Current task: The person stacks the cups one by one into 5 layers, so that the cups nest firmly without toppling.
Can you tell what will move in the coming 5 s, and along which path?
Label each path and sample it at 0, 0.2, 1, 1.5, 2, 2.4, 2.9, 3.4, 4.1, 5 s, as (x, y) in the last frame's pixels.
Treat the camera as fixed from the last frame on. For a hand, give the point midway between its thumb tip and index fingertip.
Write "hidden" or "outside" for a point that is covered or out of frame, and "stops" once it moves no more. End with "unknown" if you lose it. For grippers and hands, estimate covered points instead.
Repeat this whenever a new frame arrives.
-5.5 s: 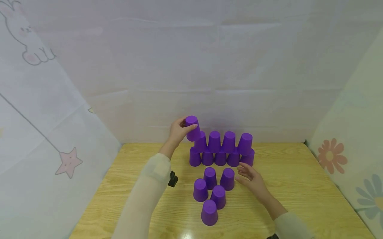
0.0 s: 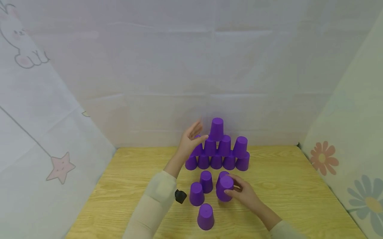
purple plastic cup: (225, 189) (227, 187) (233, 174) (236, 163) (237, 152) (237, 145) (237, 136) (237, 130) stops
left hand: (199, 128) (197, 137) (194, 166) (198, 186) (206, 204) (206, 207) (204, 210) (204, 212) (204, 213) (204, 208)
right hand: (220, 183) (222, 181) (227, 168) (230, 158) (233, 145) (232, 139) (232, 131) (233, 124) stops

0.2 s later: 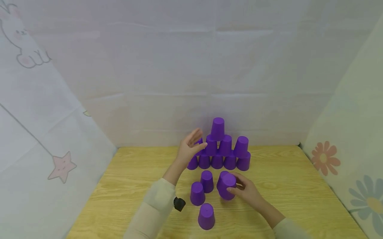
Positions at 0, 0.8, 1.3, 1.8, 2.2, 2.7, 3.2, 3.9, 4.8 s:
purple plastic cup: (227, 187) (234, 173) (236, 163) (238, 152) (238, 145) (238, 135) (238, 130) stops
left hand: (198, 136) (195, 166) (199, 185) (207, 204) (207, 207) (205, 209) (205, 211) (205, 213) (205, 207)
right hand: (223, 181) (228, 168) (231, 158) (234, 145) (233, 139) (233, 130) (234, 124) stops

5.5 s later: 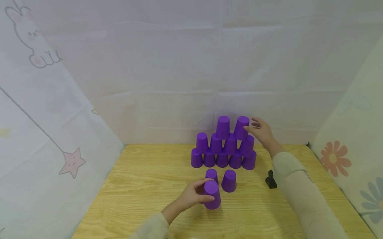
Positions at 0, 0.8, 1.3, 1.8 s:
purple plastic cup: (212, 195) (196, 165) (193, 144) (192, 132)
left hand: (209, 189) (194, 159) (190, 139) (189, 126)
right hand: (244, 122) (247, 130) (245, 144) (241, 156)

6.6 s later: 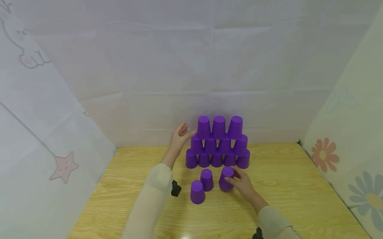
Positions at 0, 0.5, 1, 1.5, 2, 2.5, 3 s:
purple plastic cup: (226, 179) (230, 176) (234, 173) (235, 164) (235, 152) (236, 146) (234, 130)
left hand: (185, 127) (184, 144) (187, 163) (191, 175) (194, 184) (194, 185) (195, 187)
right hand: (221, 172) (225, 170) (229, 167) (229, 159) (229, 148) (231, 140) (229, 123)

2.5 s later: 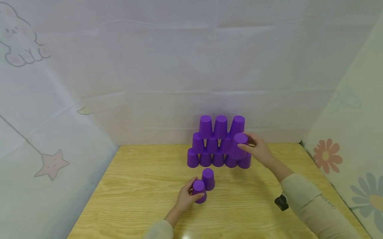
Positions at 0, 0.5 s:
purple plastic cup: (238, 146) (236, 130)
right hand: (233, 140) (231, 123)

